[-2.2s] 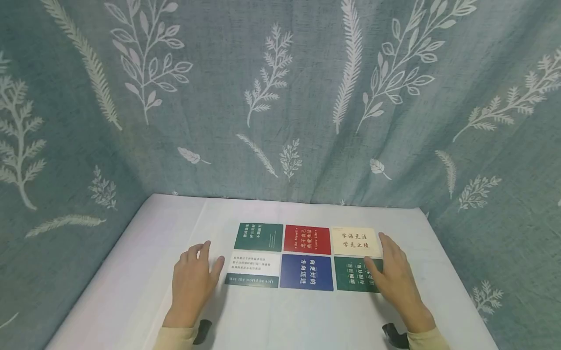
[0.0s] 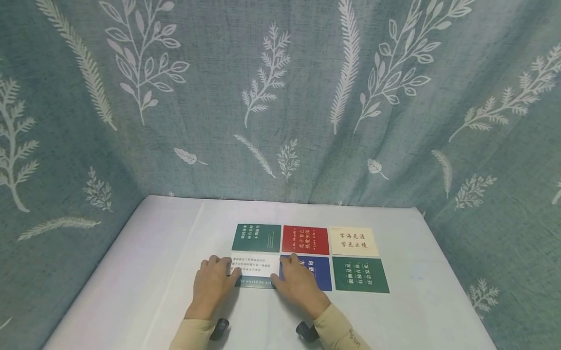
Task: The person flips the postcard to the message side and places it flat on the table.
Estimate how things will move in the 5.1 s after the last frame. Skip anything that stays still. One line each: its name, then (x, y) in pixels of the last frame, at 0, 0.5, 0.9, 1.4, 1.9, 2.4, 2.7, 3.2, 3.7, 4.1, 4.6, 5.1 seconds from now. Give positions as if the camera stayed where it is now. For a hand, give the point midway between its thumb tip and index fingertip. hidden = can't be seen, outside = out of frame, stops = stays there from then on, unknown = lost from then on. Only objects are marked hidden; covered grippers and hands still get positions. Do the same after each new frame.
left hand: (227, 264) (224, 257) (220, 254) (219, 252) (222, 259) (223, 262) (224, 262) (224, 263) (222, 260) (222, 260) (218, 257) (222, 259)

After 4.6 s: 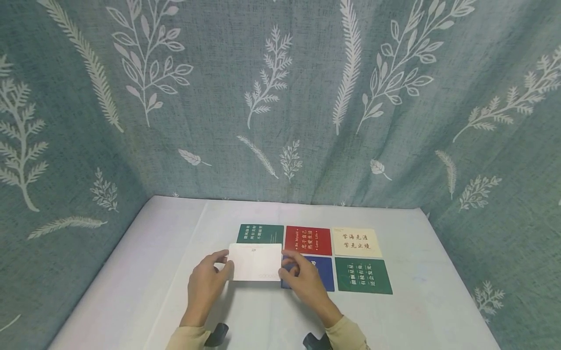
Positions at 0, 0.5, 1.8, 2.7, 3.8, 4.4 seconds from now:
left hand: (221, 256) (225, 259) (226, 263) (233, 258) (276, 266) (277, 268)
right hand: (274, 260) (272, 266) (271, 267) (292, 256) (330, 268) (328, 269)

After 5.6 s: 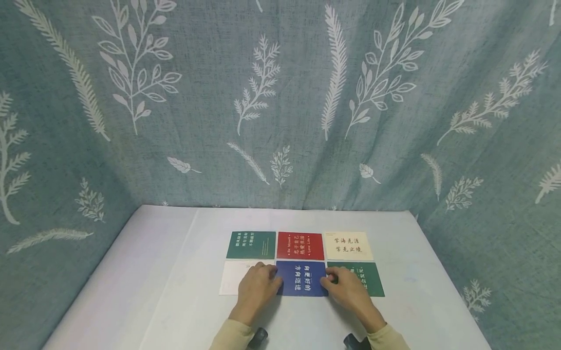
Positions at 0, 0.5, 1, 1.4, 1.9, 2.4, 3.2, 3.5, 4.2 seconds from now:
blue postcard: (302, 278) (303, 275) (303, 271) (305, 270) (308, 270) (306, 268) stops
right hand: (317, 273) (319, 269) (321, 265) (324, 261) (327, 265) (325, 264) (328, 262) (323, 262) (322, 265)

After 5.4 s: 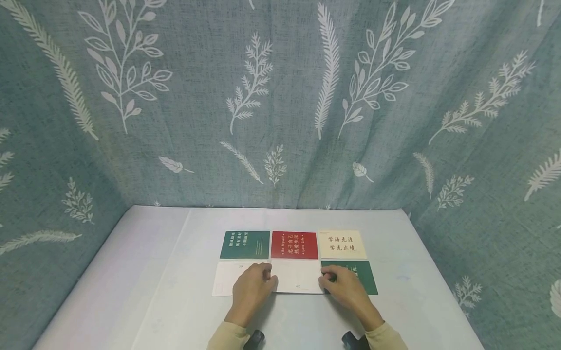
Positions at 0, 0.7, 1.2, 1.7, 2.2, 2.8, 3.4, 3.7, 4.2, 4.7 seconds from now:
left hand: (265, 273) (274, 269) (299, 271) (316, 276) (317, 277) (318, 277) (317, 272) (315, 265) (319, 264) (319, 262)
right hand: (314, 274) (327, 265) (357, 266) (367, 269) (366, 272) (366, 269) (368, 268) (371, 266) stops

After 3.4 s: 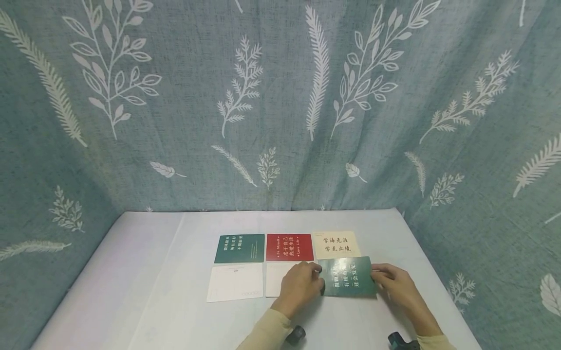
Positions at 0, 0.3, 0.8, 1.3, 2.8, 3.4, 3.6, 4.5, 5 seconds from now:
left hand: (312, 274) (311, 267) (314, 266) (314, 264) (309, 266) (309, 263) (310, 265) (311, 273) (294, 266)

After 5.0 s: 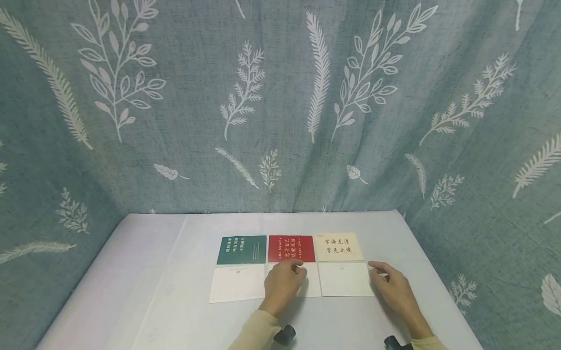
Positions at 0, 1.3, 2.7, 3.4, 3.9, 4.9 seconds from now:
teal green postcard with fine print: (242, 250) (242, 250) (242, 250) (243, 242) (251, 244) (250, 251)
left hand: (296, 266) (217, 247) (217, 249) (213, 241) (221, 243) (219, 251)
right hand: (361, 267) (276, 245) (257, 245) (261, 235) (269, 236) (269, 240)

